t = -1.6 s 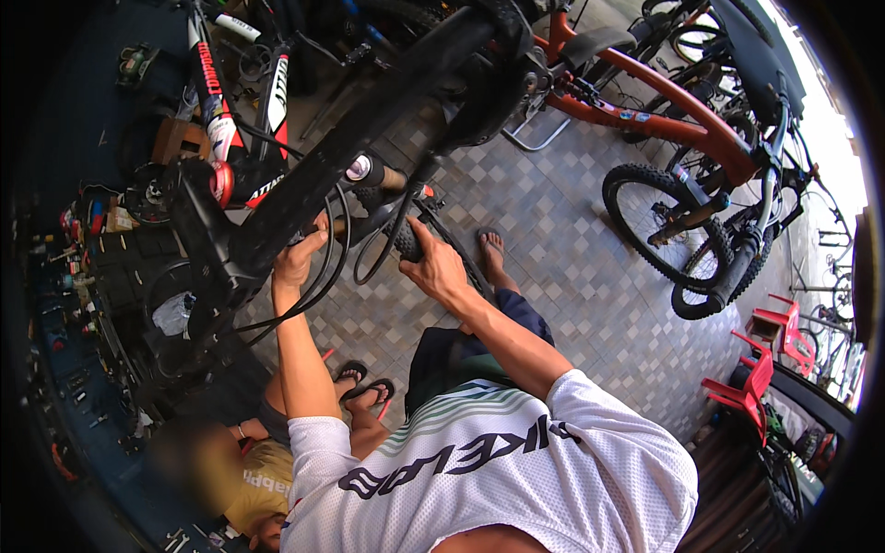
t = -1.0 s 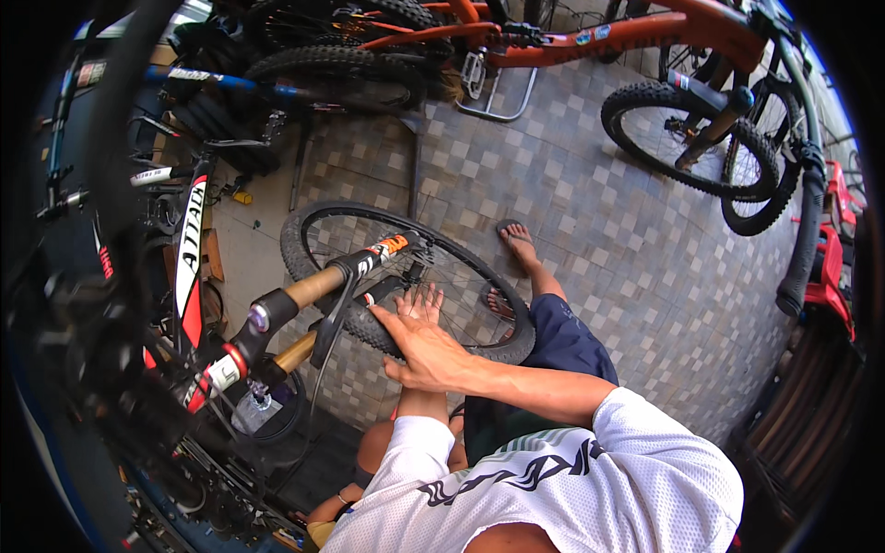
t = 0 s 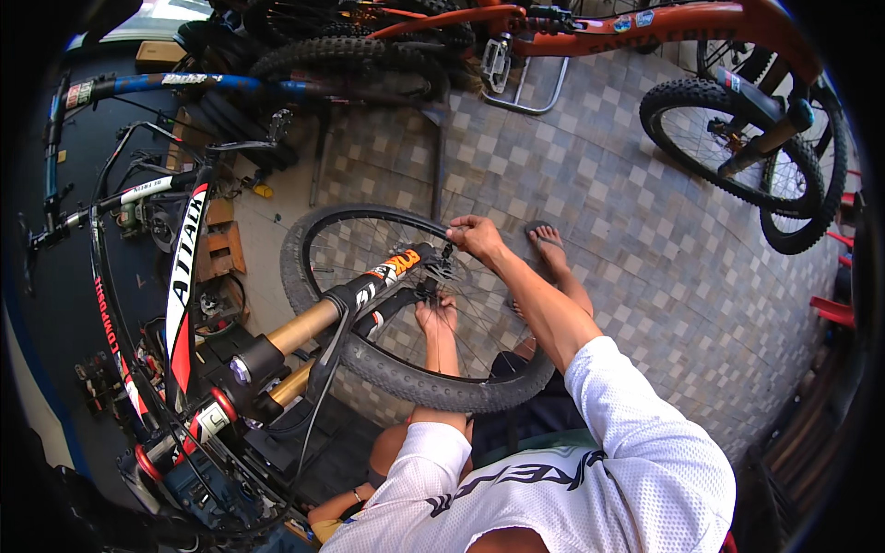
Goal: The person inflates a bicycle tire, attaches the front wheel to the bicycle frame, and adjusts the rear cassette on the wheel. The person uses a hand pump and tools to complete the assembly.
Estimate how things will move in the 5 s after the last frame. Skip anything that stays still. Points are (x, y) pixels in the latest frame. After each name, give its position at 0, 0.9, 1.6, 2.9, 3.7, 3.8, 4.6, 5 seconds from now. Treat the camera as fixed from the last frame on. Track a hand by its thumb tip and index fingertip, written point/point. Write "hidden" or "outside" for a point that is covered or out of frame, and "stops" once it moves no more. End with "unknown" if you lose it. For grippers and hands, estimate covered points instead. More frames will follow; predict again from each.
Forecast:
black, white and red Attack bicycle: (198, 422) (194, 423) (198, 413) (200, 420) (207, 427) (207, 429) (203, 411) (217, 367)
right hand: (443, 231)/(449, 225) (442, 240)/(445, 248) (440, 247)/(447, 246) (431, 235)/(437, 234) (441, 248)/(453, 255) (440, 249)/(450, 256) (448, 253)/(448, 249) (448, 247)/(450, 243)

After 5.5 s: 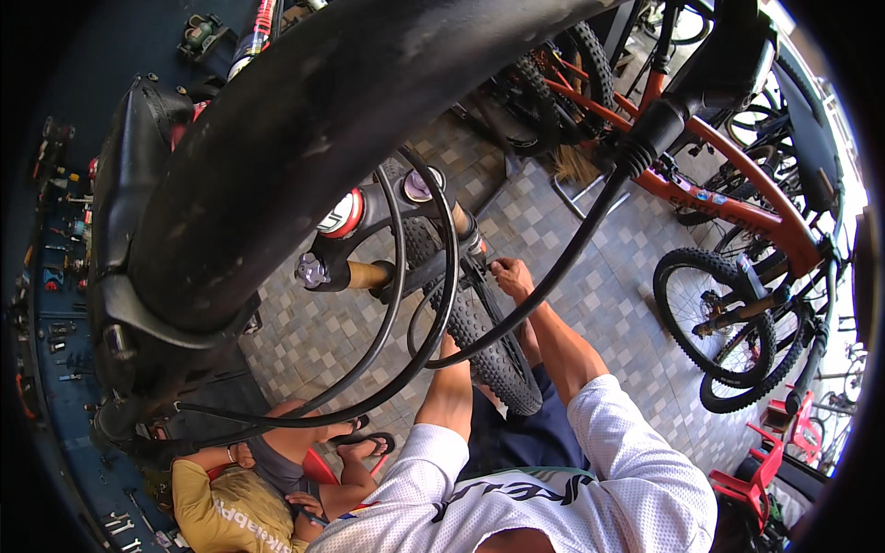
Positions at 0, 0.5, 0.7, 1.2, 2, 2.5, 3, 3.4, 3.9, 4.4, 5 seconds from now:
black, white and red Attack bicycle: (297, 207) (298, 221) (325, 223) (323, 216) (236, 234) (225, 248) (228, 268) (240, 273) (251, 271) (246, 277) (242, 252)
front wheel with knobby tire: (470, 311) (462, 311) (469, 312) (468, 309) (453, 305) (452, 310) (458, 328) (467, 355) (485, 370) stops
left hand: (441, 294)/(448, 289) (439, 296)/(446, 293) (442, 296)/(449, 293) (440, 292)/(447, 289) (429, 286)/(437, 284) (428, 289)/(437, 285) (423, 294)/(433, 290) (421, 296)/(431, 291) (423, 292)/(433, 289) (417, 295)/(427, 296) (434, 281)/(440, 279)
right hand: (493, 262)/(493, 265) (491, 263)/(492, 262) (493, 261)/(493, 260) (494, 259)/(495, 260) (485, 261)/(484, 261) (484, 261)/(482, 260) (480, 265)/(478, 265) (479, 264)/(478, 264) (486, 263)/(484, 262) (478, 244)/(478, 246) (500, 242)/(503, 258)

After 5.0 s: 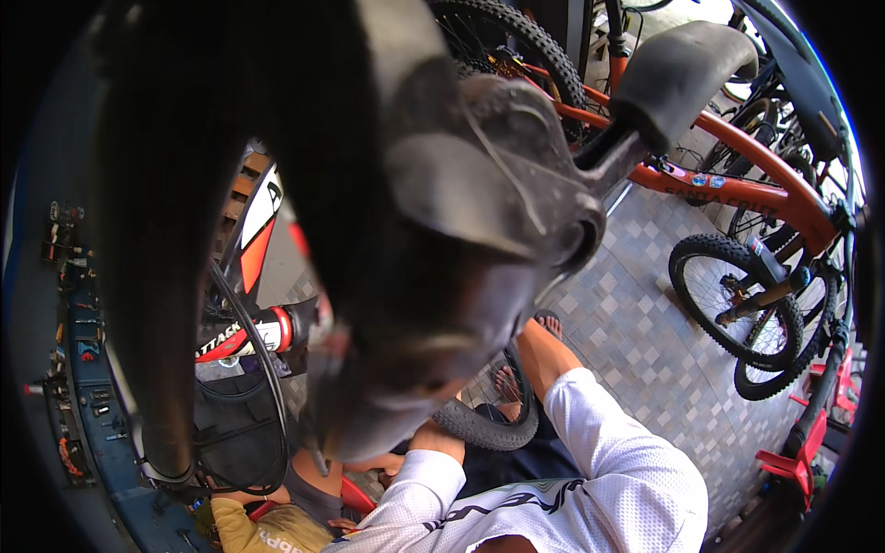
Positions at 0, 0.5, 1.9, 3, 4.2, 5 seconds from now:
black, white and red Attack bicycle: (246, 336) (256, 343) (235, 334) (222, 350) (246, 307) (368, 276)
front wheel with knobby tire: (491, 401) (461, 373) (445, 353) (438, 353) (447, 360) (440, 396)
left hand: (429, 328)/(435, 324) (420, 340)/(432, 346) (428, 337)/(437, 337) (421, 342)/(433, 340) (410, 353)/(423, 341) (371, 345)/(398, 320)
right hand: (480, 281)/(488, 294) (463, 291)/(473, 301) (472, 291)/(471, 296) (468, 291)/(472, 306) (474, 305)/(480, 301) (488, 298)/(496, 293)

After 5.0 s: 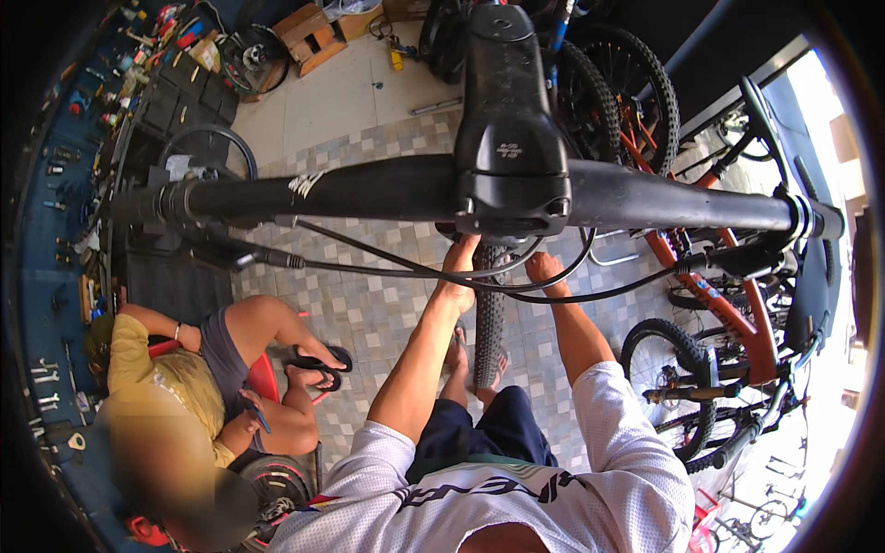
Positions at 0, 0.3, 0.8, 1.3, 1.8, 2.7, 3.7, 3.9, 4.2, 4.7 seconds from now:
black, white and red Attack bicycle: (505, 173) (539, 139) (542, 127) (536, 129) (531, 121) (426, 131) (408, 129) (418, 107) (407, 110) (406, 106)
front wheel with knobby tire: (489, 304) (485, 299) (487, 293) (491, 290) (492, 292) (487, 291) (489, 293) (503, 290) (494, 290) (502, 290)
black wheel axle lever: hidden hidden hidden hidden hidden hidden (506, 256) (524, 251) (511, 255) (510, 254)
left hand: (473, 225)/(490, 222) (499, 220)/(508, 229) (507, 223)/(516, 223) (503, 218)/(514, 222) (499, 220)/(514, 225) (478, 219)/(500, 228) (472, 220)/(487, 238) (475, 216)/(492, 238) (465, 218)/(480, 237) (468, 215)/(485, 233)
right hand: (528, 258)/(533, 259) (528, 257)/(533, 258) (529, 258)/(534, 259) (528, 257)/(533, 258) (528, 257)/(533, 259) (519, 256)/(522, 259) (514, 253)/(514, 252) (523, 249)/(527, 245) (515, 255)/(523, 258) (512, 257)/(518, 258)

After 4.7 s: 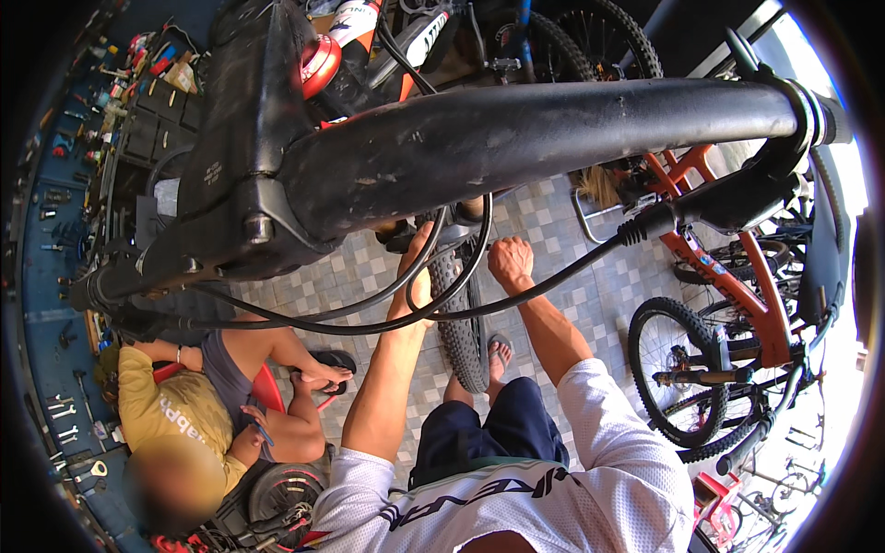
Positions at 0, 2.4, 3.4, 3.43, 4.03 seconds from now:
black, white and red Attack bicycle: (339, 118) (388, 118) (438, 118) (443, 115) (538, 109)
front wheel with knobby tire: (460, 297) (449, 272) stops
left hand: (417, 221)/(443, 235) (124, 230)/(119, 206) (132, 243)/(124, 222) (133, 243)/(125, 223) (101, 242)/(96, 214)
right hand: (490, 250)/(498, 251) (771, 251)/(838, 184) (779, 219)/(803, 132) (783, 219)/(805, 134) (785, 231)/(812, 142)

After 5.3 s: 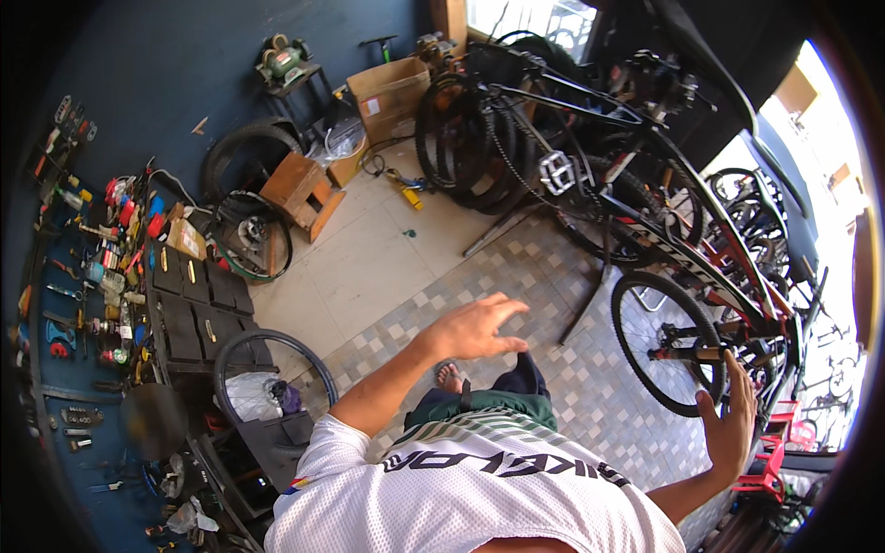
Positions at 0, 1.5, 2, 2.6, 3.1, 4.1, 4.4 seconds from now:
rear wheel with black tire and disc rotor: (277, 387) (277, 387) (277, 385) (291, 373) (292, 348) (298, 389) (290, 381)
left hand: (528, 354)/(526, 307) (260, 336)/(257, 345) (239, 393)/(227, 408) (255, 360)/(247, 370) (260, 338)/(258, 346) (341, 385)/(349, 383) (330, 390)/(338, 386)
right hand: (706, 400)/(732, 354) (231, 253)/(224, 256) (208, 236)/(207, 231) (182, 243)/(180, 245) (182, 262)/(180, 270) (224, 314)/(235, 313) (217, 313)/(227, 309)

